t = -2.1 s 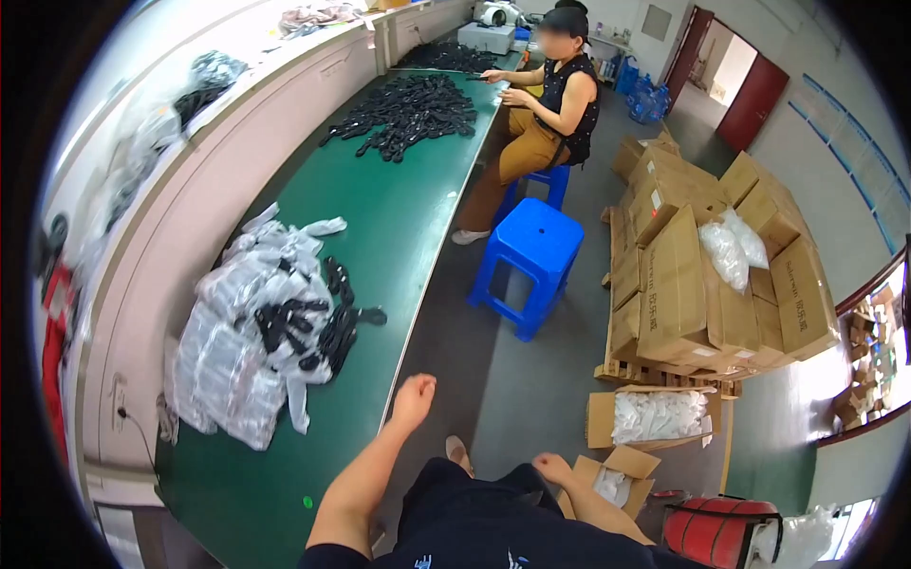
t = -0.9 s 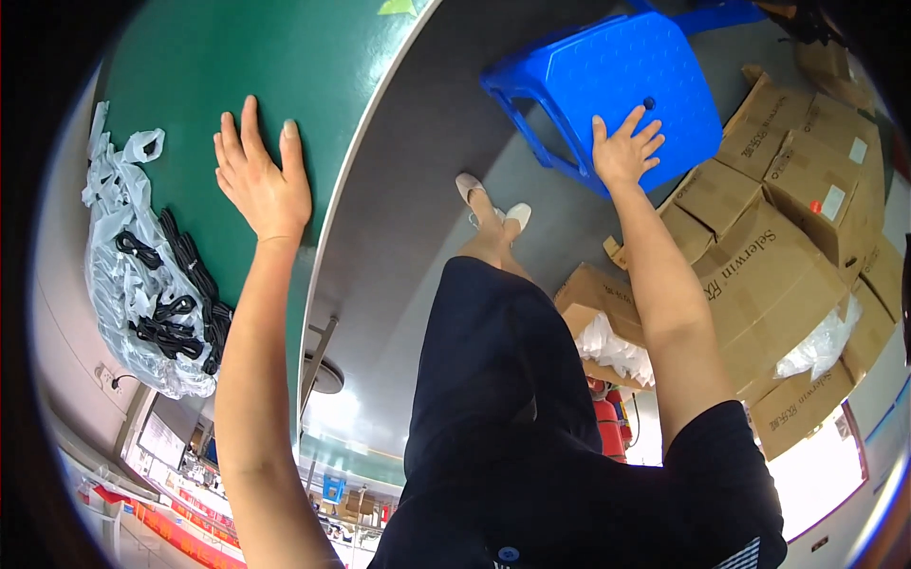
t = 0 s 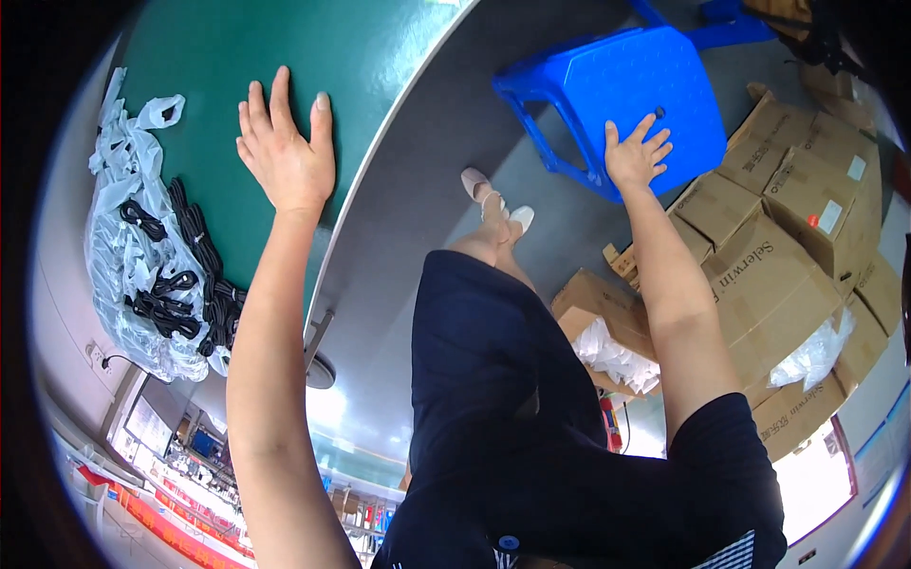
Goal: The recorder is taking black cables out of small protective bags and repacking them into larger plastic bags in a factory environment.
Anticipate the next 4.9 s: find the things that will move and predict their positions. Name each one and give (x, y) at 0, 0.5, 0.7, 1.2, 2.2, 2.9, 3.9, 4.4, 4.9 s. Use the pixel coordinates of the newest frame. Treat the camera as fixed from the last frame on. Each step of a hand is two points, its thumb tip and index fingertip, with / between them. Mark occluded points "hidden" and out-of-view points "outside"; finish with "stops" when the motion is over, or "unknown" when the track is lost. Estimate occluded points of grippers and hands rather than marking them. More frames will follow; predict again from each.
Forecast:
blue plastic stool: (634, 114) (634, 115) (649, 114) (645, 123) hidden (619, 107) (632, 132) (541, 209) hidden
left hand: (325, 99)/(286, 70) (332, 122)/(283, 93) (352, 102)/(304, 68) (349, 131)/(301, 87) (299, 134)/(261, 97) (305, 133)/(267, 95) (355, 201)/(346, 143) (345, 173)/(327, 117) (422, 145)/(403, 88)

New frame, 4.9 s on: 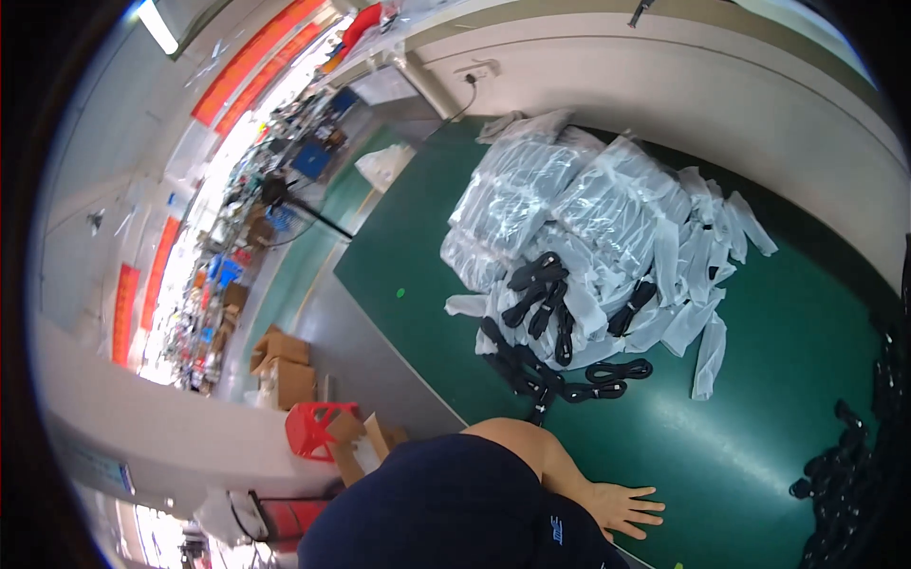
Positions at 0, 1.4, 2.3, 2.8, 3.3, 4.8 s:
large clear plastic cable bag: (510, 196) (510, 196) (510, 196) (513, 196) (522, 206) (478, 349)
bunch of coiled black cables: (548, 378) (548, 378) (548, 378) (593, 372) (652, 337) (662, 348)
left hand: (611, 541)/(645, 535) (613, 543)/(646, 536) (472, 338)/(484, 338) (479, 198)/(475, 190) (494, 199)/(501, 204) (445, 322)/(462, 313)
right hand: (584, 549)/(599, 541) (549, 552)/(557, 546) (580, 496)/(580, 497) (520, 347)/(515, 331) (583, 329)/(567, 319) (612, 387)/(626, 370)

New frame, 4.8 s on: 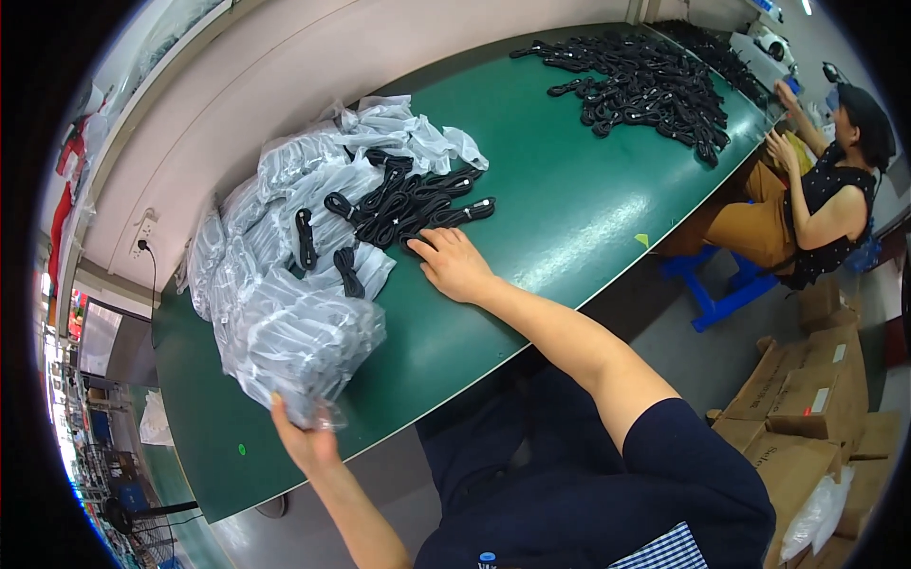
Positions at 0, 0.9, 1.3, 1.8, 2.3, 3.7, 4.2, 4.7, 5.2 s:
large clear plastic cable bag: (303, 341) (366, 349) (366, 348) (366, 348) (368, 343) hidden hidden (416, 314) (419, 316)
left hand: (275, 393)/(280, 378) (442, 354)/(432, 331) (426, 339)/(411, 312) (399, 329)/(395, 326) (337, 303)/(325, 290) (371, 308)/(355, 309) (318, 254)/(308, 249) (281, 254)/(275, 253) (333, 266)/(326, 271)
right hand: (426, 264)/(415, 240) (448, 310)/(452, 315) (457, 288)/(443, 278) (446, 319)/(439, 298) (432, 355)/(437, 343) (356, 317)/(355, 303) (323, 267)/(333, 271) (311, 253)/(319, 253) (346, 239)/(344, 233)

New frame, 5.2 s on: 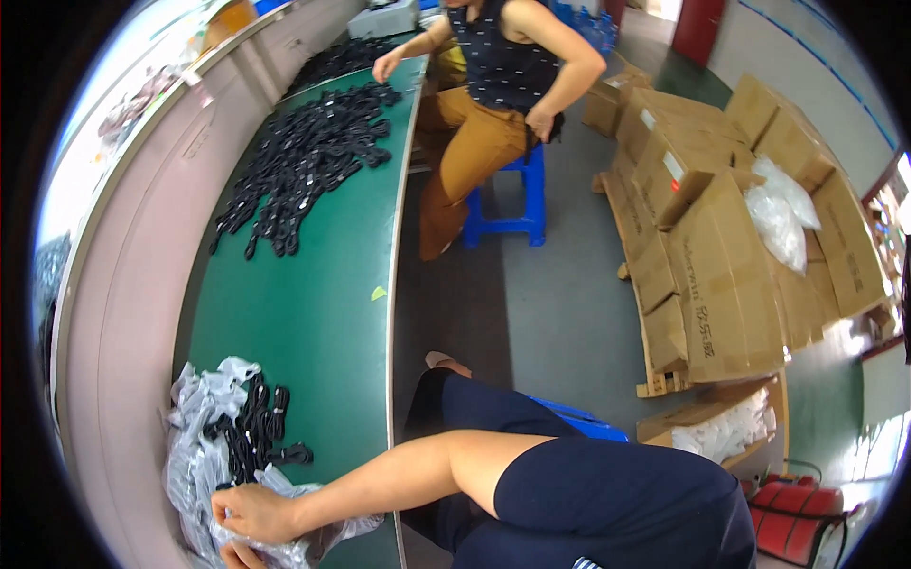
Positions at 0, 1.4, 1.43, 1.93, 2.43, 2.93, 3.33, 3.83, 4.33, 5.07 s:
large clear plastic cable bag: (296, 523) (283, 537) (283, 534) (289, 544) (287, 532) (303, 485) (310, 421) (314, 401) (294, 393) (179, 383)
left hand: (239, 541)/(246, 543) outside outside outside (270, 556)/(263, 564) (245, 443)/(238, 446) (249, 352)/(238, 348) (322, 488)/(308, 483) (319, 481)/(318, 485) (117, 427)/(122, 426)
right hand: (230, 520)/(227, 517) (280, 563)/(284, 552) (278, 563)/(280, 551) (289, 536)/(258, 519) (324, 504)/(297, 475) (301, 439)/(296, 425) (291, 348)/(300, 354) (399, 428)/(361, 393) (366, 392)/(341, 373) (134, 305)/(136, 308)

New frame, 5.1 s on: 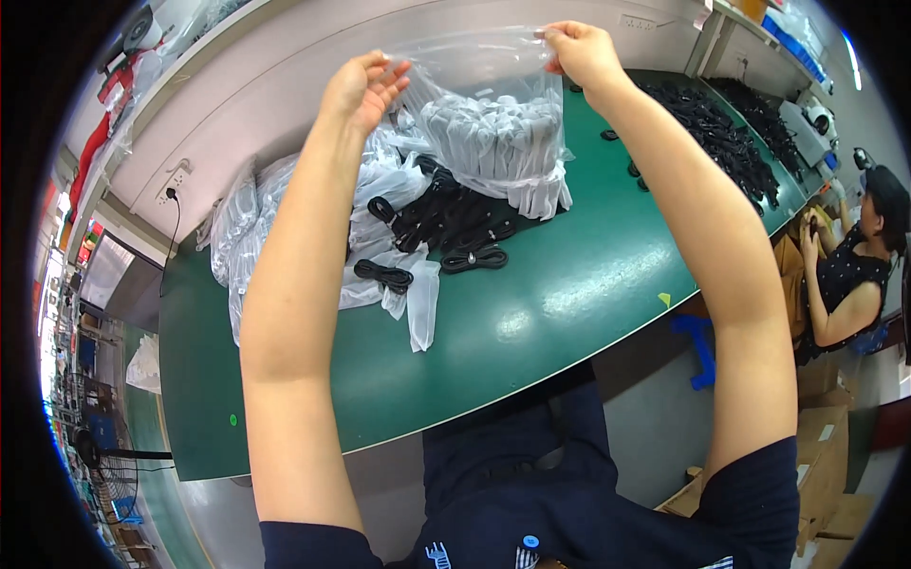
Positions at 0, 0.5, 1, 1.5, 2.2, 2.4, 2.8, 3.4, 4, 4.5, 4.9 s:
large clear plastic cable bag: (487, 121) (435, 125) (428, 87) (438, 135) (302, 406) (321, 411) (321, 392) (276, 357) (288, 411) (291, 444) (303, 430)
large clear plastic cable bag: (261, 288) (261, 288) (261, 288) (261, 288) (261, 288) (261, 288) (261, 288) (272, 287) (278, 315) (282, 369) (282, 367)
cable in a small white sleeve: (290, 355) (290, 355) (290, 355) (290, 355) (290, 355) (299, 347) (330, 312) hidden hidden hidden hidden
left hand: (378, 56)/(383, 62) (338, 40)/(346, 39) (307, 12)/(319, 14) (410, 106)/(403, 91) (249, 387)/(248, 382) (297, 381)/(280, 358) (283, 368)/(285, 357) (250, 274)/(230, 287) (263, 340)/(248, 328) (290, 347)/(281, 331) (296, 334)/(291, 334)
right hand: (542, 38)/(534, 41) (489, 40)/(485, 48) (475, 3)/(467, 11) (387, 99)/(377, 95) (364, 352)/(343, 339) (325, 341)/(305, 323) (364, 313)/(340, 292) (317, 318)/(306, 298) (289, 270)/(303, 253) (345, 397)/(344, 400) (323, 334)/(330, 320)

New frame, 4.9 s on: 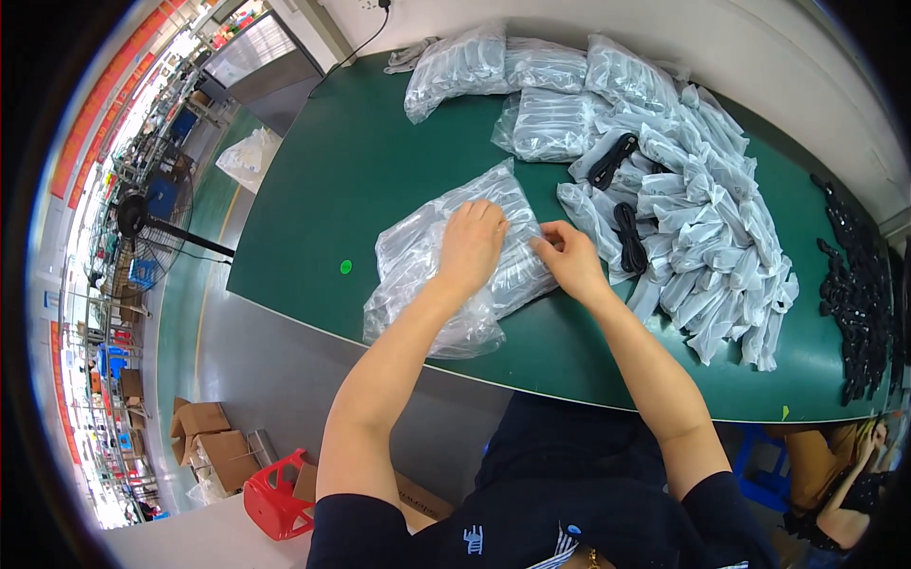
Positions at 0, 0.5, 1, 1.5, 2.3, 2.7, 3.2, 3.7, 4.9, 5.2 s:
large clear plastic cable bag: (448, 327) (441, 290) (401, 373) (496, 385) (517, 366) (571, 374) (570, 358) (543, 368) (618, 310) (634, 242)
large clear plastic cable bag: (467, 249) (474, 227) (468, 239) (505, 243) (542, 256) (563, 263) (611, 256) (653, 244) (651, 211) (612, 269)
left hand: (509, 227)/(503, 223) (449, 165)/(439, 167) (412, 280)/(412, 277) (542, 309)/(542, 284) (578, 287)/(580, 276) (611, 277)/(603, 261) (579, 224)/(571, 249) (525, 176)/(514, 211) (568, 158)/(583, 166) (590, 140)/(603, 150)
right hand: (536, 245)/(545, 234) (544, 273)/(523, 250) (542, 324)/(549, 296) (556, 288)/(563, 283) (607, 265)/(603, 274) (622, 252)/(619, 260) (587, 315)/(589, 288) (587, 296)/(594, 284) (669, 292)/(677, 272) (688, 232)/(686, 236)

